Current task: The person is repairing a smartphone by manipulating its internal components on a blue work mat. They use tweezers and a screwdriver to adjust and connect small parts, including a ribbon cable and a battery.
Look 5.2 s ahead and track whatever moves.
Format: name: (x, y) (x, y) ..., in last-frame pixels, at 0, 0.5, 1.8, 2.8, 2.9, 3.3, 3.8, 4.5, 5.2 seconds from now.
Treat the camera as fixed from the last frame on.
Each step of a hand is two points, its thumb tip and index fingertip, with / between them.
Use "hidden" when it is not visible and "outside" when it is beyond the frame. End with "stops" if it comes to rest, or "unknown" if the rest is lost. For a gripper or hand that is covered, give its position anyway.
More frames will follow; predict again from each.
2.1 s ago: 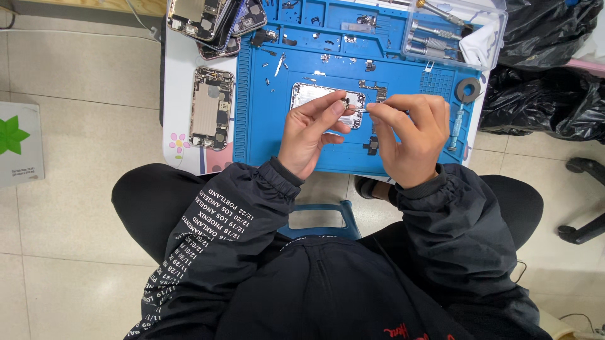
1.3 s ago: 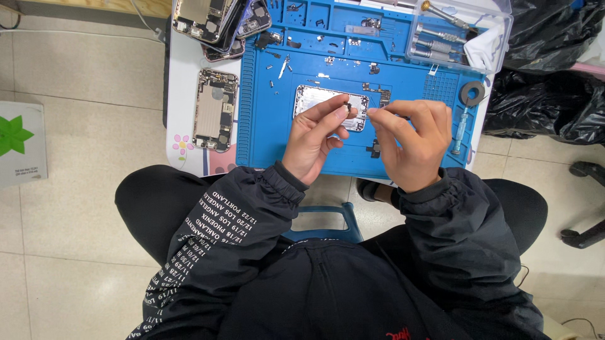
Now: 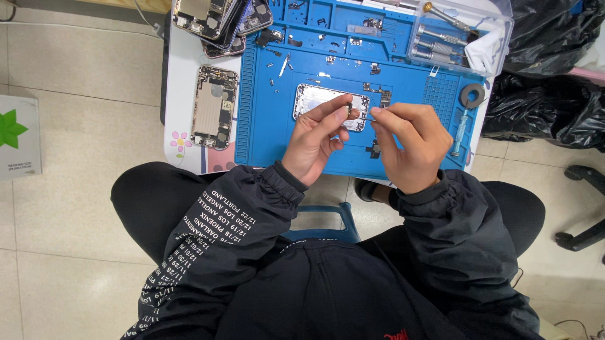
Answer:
metal tweezers: (377, 118) (379, 117) (381, 113) (379, 114) (379, 114) (378, 114) (377, 116) (376, 115) (437, 119)
right hand: (376, 116)/(369, 110) (378, 115)/(372, 109) (382, 114)/(376, 108) (379, 116)/(375, 109) (380, 114)/(375, 109) (378, 116)/(373, 109) (378, 118)/(372, 111) (378, 117)/(372, 109) (432, 119)/(428, 106)

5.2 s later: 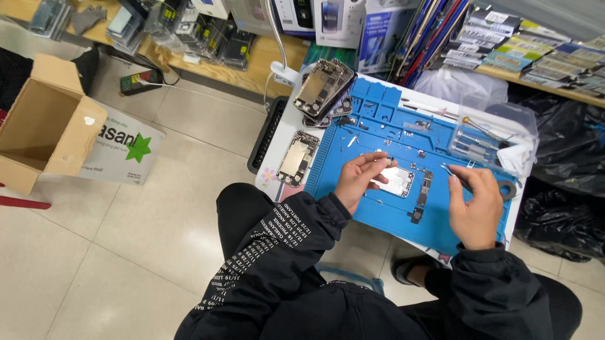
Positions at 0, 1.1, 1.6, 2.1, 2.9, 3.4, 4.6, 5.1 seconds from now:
metal tweezers: (458, 178) hidden hidden hidden (494, 178) (469, 186) (464, 178) (464, 178)
small phone component with ribbon cable: (389, 161) hidden hidden hidden (395, 166) (389, 162) (399, 172) (398, 172)
left hand: (384, 163)/(388, 155) (391, 183)/(396, 166) (394, 183)/(400, 170) (397, 185)/(398, 170) (392, 171)/(392, 160) (386, 164)/(387, 157) (396, 176)/(398, 166) (390, 174)/(395, 167)
right hand: (454, 177)/(451, 168) (381, 194)/(380, 194) (381, 195)/(379, 194) (383, 196)/(379, 195) (489, 177)/(486, 169) (465, 186)/(473, 180) (406, 170)/(401, 168) (405, 170)/(401, 166)

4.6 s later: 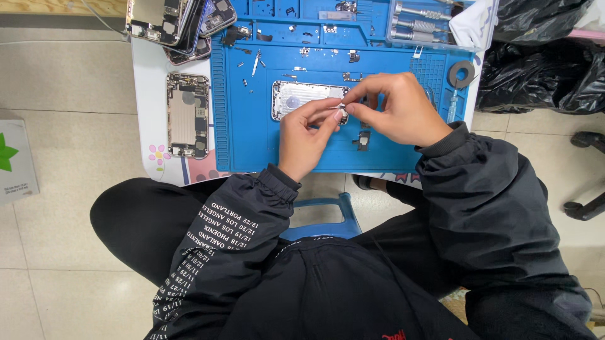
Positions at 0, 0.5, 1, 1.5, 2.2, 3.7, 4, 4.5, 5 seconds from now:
small phone component with ribbon cable: (342, 109) (341, 108) (339, 118) stops
left hand: (340, 114)/(342, 99) (331, 114)/(336, 102) (332, 126)/(332, 122) (334, 126)/(330, 125) (337, 130)/(332, 123) stops
right hand: (351, 105)/(344, 103) (350, 102)/(345, 98) (346, 112)/(343, 109) (341, 107)/(341, 112) (353, 113)/(350, 105) (351, 122)/(349, 120) (351, 120)/(350, 122) (350, 120)/(350, 115) (349, 119)/(348, 112)

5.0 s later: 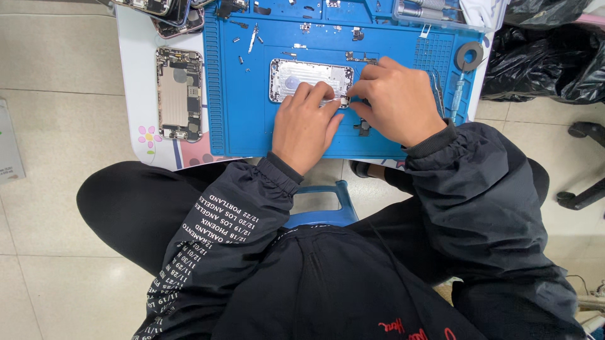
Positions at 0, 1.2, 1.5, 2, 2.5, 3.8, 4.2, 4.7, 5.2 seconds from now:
right hand: (353, 103)/(352, 94) (350, 103)/(351, 96) (351, 101)/(351, 94) (349, 103)/(349, 96) (351, 101)/(349, 95) (351, 102)/(350, 95) (357, 106)/(354, 94) (429, 92)/(443, 86) (443, 92)/(443, 84)

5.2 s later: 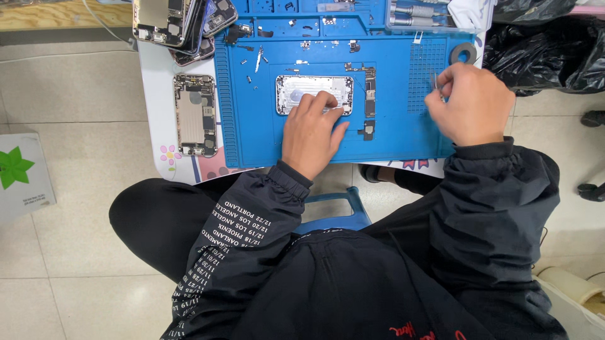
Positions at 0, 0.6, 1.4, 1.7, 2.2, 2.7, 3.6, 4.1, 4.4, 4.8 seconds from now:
metal tweezers: (439, 93) (372, 105) (369, 107) stops
right hand: (440, 94)/(439, 86) (372, 105)/(370, 102) (370, 108)/(366, 104) stops

